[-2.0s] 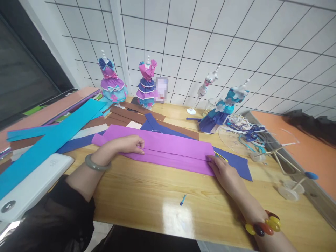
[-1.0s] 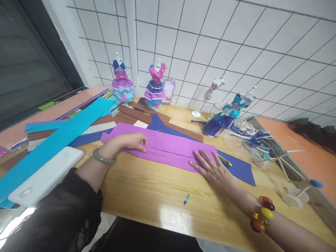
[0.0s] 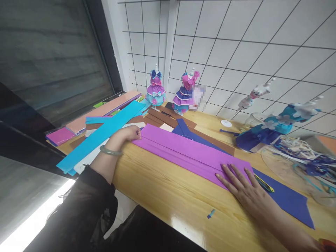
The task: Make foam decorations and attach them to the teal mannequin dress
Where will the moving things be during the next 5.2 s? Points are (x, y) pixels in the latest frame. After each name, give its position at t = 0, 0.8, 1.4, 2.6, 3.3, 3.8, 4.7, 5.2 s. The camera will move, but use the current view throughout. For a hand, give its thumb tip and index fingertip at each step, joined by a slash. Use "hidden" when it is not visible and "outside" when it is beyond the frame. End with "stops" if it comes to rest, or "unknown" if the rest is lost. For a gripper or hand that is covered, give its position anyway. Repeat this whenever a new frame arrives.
purple folded craft sheet: (186, 152) (190, 153) (185, 151) (185, 152) (185, 153) (186, 153) (185, 154) (192, 156)
left hand: (141, 140)/(139, 139) (160, 137)/(157, 132) (188, 190)/(196, 168) (187, 191)/(197, 173) (213, 211)/(220, 184) (213, 211)/(219, 187) unknown
right hand: (237, 189)/(218, 175) (239, 189)/(218, 176) (247, 191)/(229, 176) (256, 191)/(257, 180) (255, 192)/(253, 180) (245, 196)/(245, 181) (219, 202)/(225, 185) (218, 204)/(224, 185)

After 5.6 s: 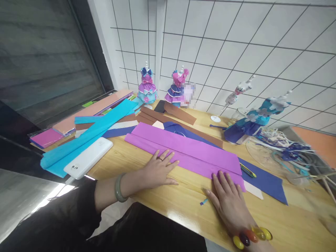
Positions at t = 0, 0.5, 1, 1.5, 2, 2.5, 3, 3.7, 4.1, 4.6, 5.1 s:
left hand: (177, 185)/(180, 162) (173, 182)/(176, 161) (158, 162)/(156, 145) (148, 156)/(144, 140) (148, 160)/(146, 146) (142, 150)/(138, 139) (141, 152)/(138, 138) (141, 151)/(139, 138) (142, 151)/(138, 138) (164, 169)/(164, 151) (160, 152)/(152, 138)
right hand: (205, 192)/(213, 175) (176, 183)/(180, 163) unknown

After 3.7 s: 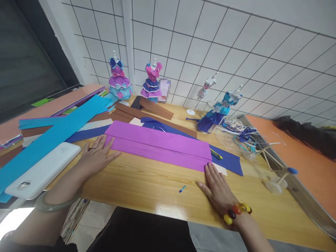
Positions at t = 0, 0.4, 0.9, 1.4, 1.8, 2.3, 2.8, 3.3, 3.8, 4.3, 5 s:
yellow and black utility knife: (216, 154) (216, 154) (216, 154) (216, 154) (216, 154) (216, 154) (213, 153) (231, 171) (230, 177) (225, 173) (226, 172)
left hand: (117, 152)/(114, 139) (118, 152)/(113, 138) (143, 167)/(143, 148) (138, 150)/(129, 137) (197, 163)/(200, 156) (196, 161)/(200, 156) (196, 161)/(198, 159) (196, 160)/(196, 160) (198, 158)/(196, 159) stops
right hand: (198, 183)/(204, 166) (199, 184)/(205, 166) (199, 185)/(205, 167) (198, 184)/(204, 167) (198, 182)/(203, 165) (217, 171)/(215, 160) (215, 156)/(210, 150) (241, 173)/(235, 172) (232, 181)/(229, 178) (226, 177)/(223, 174) (224, 175)/(228, 169)

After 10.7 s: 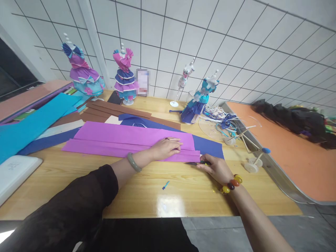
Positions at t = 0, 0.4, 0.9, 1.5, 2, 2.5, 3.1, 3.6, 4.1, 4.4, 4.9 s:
yellow and black utility knife: (202, 163) (201, 163) (201, 163) (195, 162) (196, 163) (198, 163) (194, 162) (193, 162) (195, 163) (192, 162) (189, 162)
right hand: (198, 165)/(200, 162) (197, 165)/(199, 162) (198, 166)/(200, 153) (192, 164)/(197, 143) (193, 164)/(197, 145) (194, 164)/(196, 147) (189, 163)/(197, 142) (189, 164)/(194, 144) (191, 164)/(194, 145) (189, 164)/(193, 144) (186, 163)/(189, 143)

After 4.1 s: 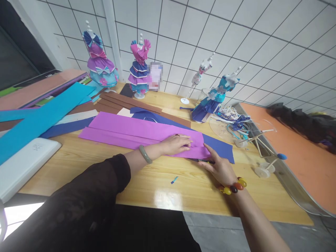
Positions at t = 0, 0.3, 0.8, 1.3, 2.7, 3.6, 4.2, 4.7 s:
yellow and black utility knife: (204, 161) (202, 160) (198, 160) (199, 160) (191, 160) (191, 160) (185, 158) (184, 158)
left hand: (190, 149)/(189, 150) (190, 149)/(190, 150) (190, 150)/(190, 150) (189, 149)/(189, 150) (190, 149)/(191, 148) (191, 148)/(194, 147) (177, 151)/(182, 136) (177, 150)/(182, 137)
right hand: (201, 161)/(204, 144) (198, 162)/(204, 143) (195, 160)/(199, 141) (196, 161)/(200, 142) (186, 161)/(192, 141) (187, 161)/(191, 142) (183, 161)/(187, 140) (181, 160)/(185, 141)

